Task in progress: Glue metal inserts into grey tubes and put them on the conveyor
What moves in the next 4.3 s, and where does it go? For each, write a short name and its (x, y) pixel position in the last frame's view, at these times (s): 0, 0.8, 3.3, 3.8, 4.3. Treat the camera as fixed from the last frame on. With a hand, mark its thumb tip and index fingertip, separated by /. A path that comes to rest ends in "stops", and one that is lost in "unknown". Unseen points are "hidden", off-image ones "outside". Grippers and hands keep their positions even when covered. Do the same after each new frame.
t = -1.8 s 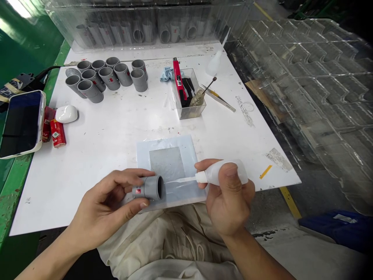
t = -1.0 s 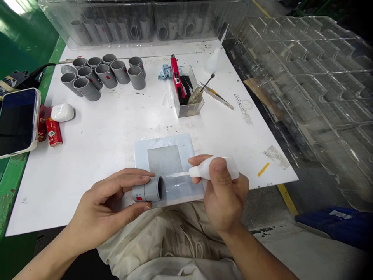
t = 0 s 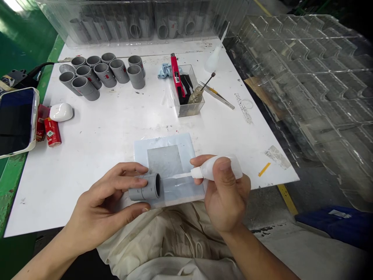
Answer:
white glue bottle: (218, 169) (212, 170) (213, 102) stops
right hand: (220, 156)/(195, 166) (211, 159)/(189, 168) outside unknown

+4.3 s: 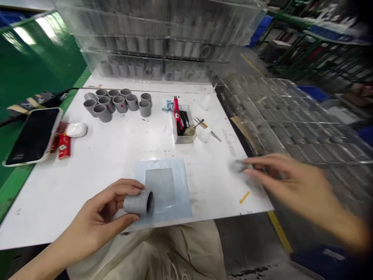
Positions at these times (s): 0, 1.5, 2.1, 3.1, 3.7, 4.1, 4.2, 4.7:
grey tube with red mark: (139, 203) (139, 203) (138, 200) (136, 199) (148, 186) (150, 186) (150, 187) (153, 182)
round metal insert: (237, 166) (190, 188) (156, 201) (153, 200) (149, 184) (151, 186) (152, 185) (153, 182)
thin metal applicator rod: (198, 124) (198, 124) (198, 124) (198, 124) (198, 124) (198, 124) (196, 124) (183, 172)
left hand: (136, 209)/(137, 194) (135, 206)/(139, 192) (136, 210)/(140, 191) (137, 209)/(139, 191) (152, 193)/(162, 174) (150, 191)/(152, 177) (150, 191)/(153, 177) (153, 190)/(156, 172)
right hand: (244, 177)/(237, 168) (195, 191)/(193, 186) (162, 206)/(160, 199) (158, 201)/(157, 199) (164, 192)/(159, 180) (197, 128)/(198, 125) (196, 123)/(195, 126) (189, 168)/(185, 164)

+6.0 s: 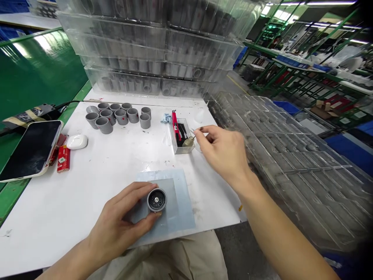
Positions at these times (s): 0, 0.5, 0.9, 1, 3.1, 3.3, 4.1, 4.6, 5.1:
grey tube with red mark: (156, 201) (160, 207) (162, 206) (163, 206) hidden hidden hidden hidden hidden
white glue bottle: (201, 145) (201, 145) (201, 145) (201, 145) (201, 145) (201, 145) (203, 145) (234, 170) (230, 224)
thin metal applicator rod: (197, 132) (198, 191) (173, 200) (174, 199) hidden hidden hidden hidden (193, 136)
grey tube with red mark: (104, 125) (104, 125) (104, 125) (104, 125) (104, 125) (104, 125) (132, 156) (156, 206) (148, 215)
left hand: (153, 206)/(159, 188) (153, 214)/(166, 194) stops
right hand: (199, 131)/(197, 134) (210, 189)/(207, 185) (178, 199)/(176, 203) (178, 197)/(176, 201) unknown

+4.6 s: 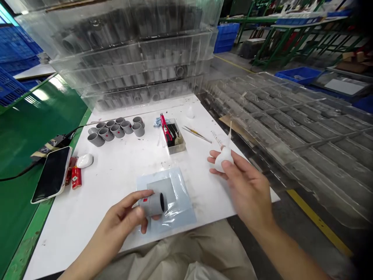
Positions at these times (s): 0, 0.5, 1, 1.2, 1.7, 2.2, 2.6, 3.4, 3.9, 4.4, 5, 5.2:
white glue bottle: (224, 159) (223, 214) (200, 214) (199, 213) (198, 212) (200, 209) (200, 210) (207, 206) (205, 202) (203, 203) (207, 201) (204, 200)
grey tube with red mark: (152, 205) (148, 215) (148, 214) (149, 213) (149, 214) (149, 213) (149, 214) (149, 216) (149, 218) (149, 219) (148, 216) (148, 214)
left hand: (148, 203)/(153, 195) (145, 209)/(150, 203) (146, 203)/(151, 201) (146, 204)/(152, 202) (146, 204)/(152, 201) (146, 206)/(152, 202) (146, 206)/(152, 202) (148, 213)/(151, 201) (151, 220)/(152, 203) (150, 221)/(151, 204) (150, 220)/(149, 203) (150, 222)/(147, 209)
right hand: (223, 162)/(221, 148) (212, 211)/(200, 202) (191, 212)/(182, 205) (189, 212)/(180, 204) (188, 209)/(180, 203) (189, 205)/(181, 202) (191, 205)/(181, 204) (201, 200)/(185, 202) (203, 193)/(185, 199) (198, 195)/(183, 199) (204, 192)/(187, 199) (200, 190)/(185, 198)

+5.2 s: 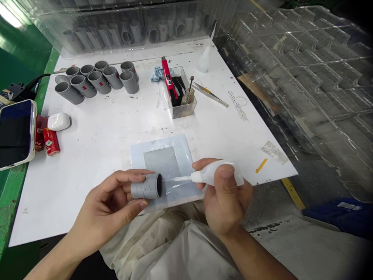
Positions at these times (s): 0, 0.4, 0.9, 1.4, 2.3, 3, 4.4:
left hand: (149, 196)/(145, 182) (148, 197)/(142, 191) (149, 198)/(142, 193) (149, 199)/(142, 193) (148, 199)/(144, 190) (147, 205)/(142, 198) (147, 206)/(147, 188)
right hand: (223, 163)/(197, 171) (225, 160)/(194, 168) (217, 161)/(194, 171) (215, 166)/(194, 175) (226, 156)/(196, 166) (216, 160)/(193, 169) (211, 163)/(191, 176)

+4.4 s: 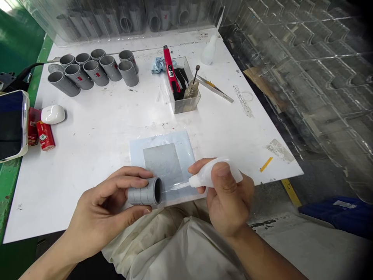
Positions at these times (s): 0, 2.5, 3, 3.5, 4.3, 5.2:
white glue bottle: (216, 173) (213, 93) stops
round metal insert: hidden hidden outside (231, 147) (225, 151) (164, 186)

